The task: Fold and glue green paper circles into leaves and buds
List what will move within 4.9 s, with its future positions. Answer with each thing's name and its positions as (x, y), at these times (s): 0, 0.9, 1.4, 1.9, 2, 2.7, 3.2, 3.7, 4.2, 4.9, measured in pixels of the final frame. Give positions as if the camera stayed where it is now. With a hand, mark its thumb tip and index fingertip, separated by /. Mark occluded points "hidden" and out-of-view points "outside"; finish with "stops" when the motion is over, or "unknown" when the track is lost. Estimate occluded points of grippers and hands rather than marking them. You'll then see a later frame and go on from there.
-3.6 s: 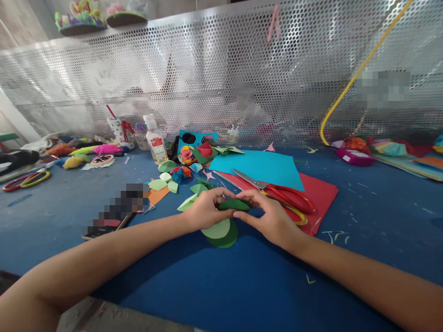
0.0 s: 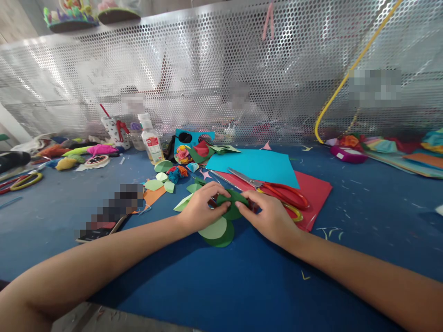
dark green folded paper circle: (233, 203) (225, 205) (226, 204) (227, 205) (227, 205) (229, 209) stops
left hand: (227, 204)/(230, 199) (230, 210)/(232, 205) (232, 210)/(231, 202) (233, 208)/(234, 202) (233, 209)/(232, 203) (231, 213)/(236, 200) stops
right hand: (239, 203)/(238, 203) (239, 211)/(232, 211) (242, 210)/(238, 211) (239, 209)/(236, 208) (238, 207)/(237, 201) (235, 210)/(237, 209) (236, 211)/(235, 210) stops

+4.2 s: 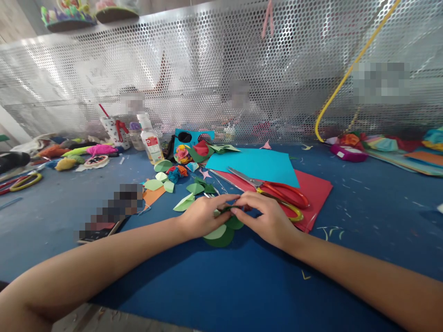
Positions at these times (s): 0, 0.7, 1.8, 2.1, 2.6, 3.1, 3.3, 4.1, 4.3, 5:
left hand: (230, 213)/(239, 197) (231, 213)/(238, 198) (233, 216)/(239, 202) (232, 217)/(238, 202) (232, 217)/(238, 203) (231, 218)/(238, 204) (231, 218)/(238, 204) (231, 218)/(237, 207) (231, 218)/(237, 207) (230, 219)/(235, 211)

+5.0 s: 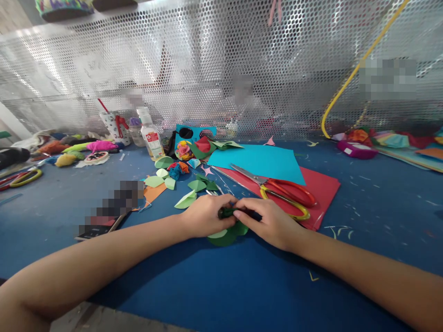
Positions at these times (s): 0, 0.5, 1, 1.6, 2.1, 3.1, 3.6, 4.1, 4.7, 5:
dark green folded paper circle: (229, 212) (229, 212) (231, 209) (228, 210) (231, 210) (232, 208) (235, 203) (233, 203) stops
left hand: (233, 217)/(238, 208) (233, 217)/(237, 209) (234, 210)/(245, 200) (233, 216)/(245, 202) (235, 210)/(247, 201) (231, 211)/(242, 207) (233, 206)/(244, 196) (233, 209)/(242, 196) (233, 211)/(243, 196) (235, 212)/(242, 197)
right hand: (236, 213)/(235, 215) (237, 212)/(234, 216) (238, 209)/(235, 210) (239, 210)/(238, 216) (241, 208)/(238, 211) (239, 210)/(238, 213) (241, 204)/(241, 208) stops

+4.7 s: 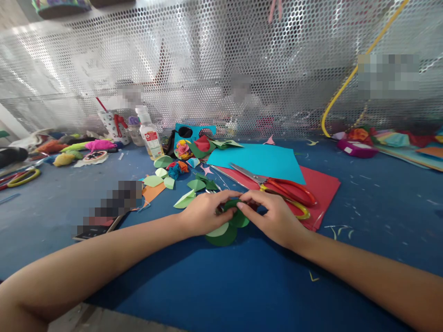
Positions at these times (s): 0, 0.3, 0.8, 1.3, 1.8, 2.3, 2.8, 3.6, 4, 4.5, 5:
left hand: (232, 211)/(242, 196) (234, 212)/(242, 197) (236, 213)/(242, 199) (235, 213)/(242, 199) (235, 213)/(242, 200) (233, 217)/(242, 204) (235, 213)/(235, 213) (235, 214)/(233, 214) (237, 210)/(229, 217) (232, 200)/(222, 216) (237, 210)/(238, 209)
right hand: (241, 203)/(240, 206) (242, 204)/(240, 206) (241, 206)/(239, 208) (241, 205)/(239, 208) (242, 205)/(239, 208) (241, 213)/(238, 215) (242, 209)/(239, 211) (242, 209)/(239, 211) (243, 205)/(244, 211) (243, 203)/(244, 208) (245, 202)/(240, 204)

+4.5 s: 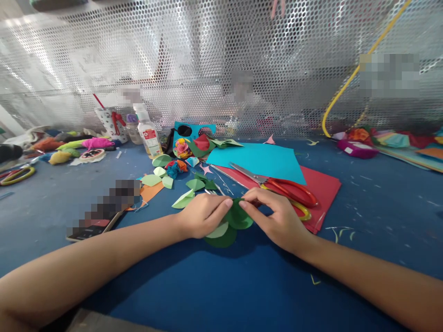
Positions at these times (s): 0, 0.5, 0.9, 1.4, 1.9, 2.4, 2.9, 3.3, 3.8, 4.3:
dark green folded paper circle: (237, 210) (236, 208) (238, 207) (236, 199) (236, 202) (234, 203) (235, 198) (237, 201) (236, 204) (237, 205)
left hand: (232, 201)/(221, 217) (237, 212)/(238, 210) (233, 199)/(233, 209) (226, 202)/(233, 201) (231, 201)/(239, 199) (232, 204)/(237, 204) (232, 199)/(238, 190) (232, 200)/(240, 193) (234, 203)/(241, 196) (234, 205)/(243, 198)
right hand: (243, 204)/(244, 209) (245, 203)/(239, 205) (245, 200)/(241, 202) (247, 194)/(247, 185) (243, 199)/(244, 197) (241, 201)/(242, 202) (241, 198)/(240, 189) (241, 198)/(242, 189) (241, 198)/(242, 191) (242, 200)/(241, 193)

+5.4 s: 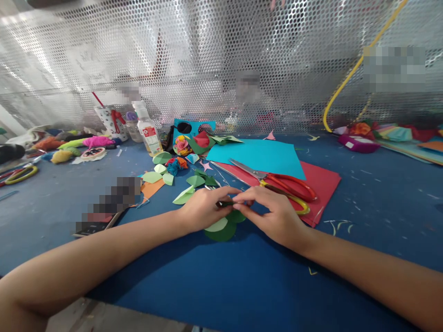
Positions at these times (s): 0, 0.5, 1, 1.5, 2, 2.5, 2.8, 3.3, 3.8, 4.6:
dark green folded paper circle: (228, 203) (232, 198) (226, 193) (232, 194) (231, 192) (232, 194) stops
left hand: (232, 207)/(241, 195) (230, 204)/(238, 190) (226, 192)/(231, 190) (233, 190)/(237, 192) (234, 192)/(235, 193) (234, 192)/(237, 195) (234, 191)/(239, 193) (237, 196)/(237, 196) (234, 187)/(232, 198) (235, 193)/(233, 193)
right hand: (240, 204)/(235, 202) (239, 202)/(236, 190) (237, 200)/(234, 184) (238, 198)/(237, 200) (238, 198)/(238, 202) (237, 200)/(239, 204) (239, 198)/(234, 202) (238, 200)/(237, 208) (237, 201)/(234, 207) (240, 197)/(236, 199)

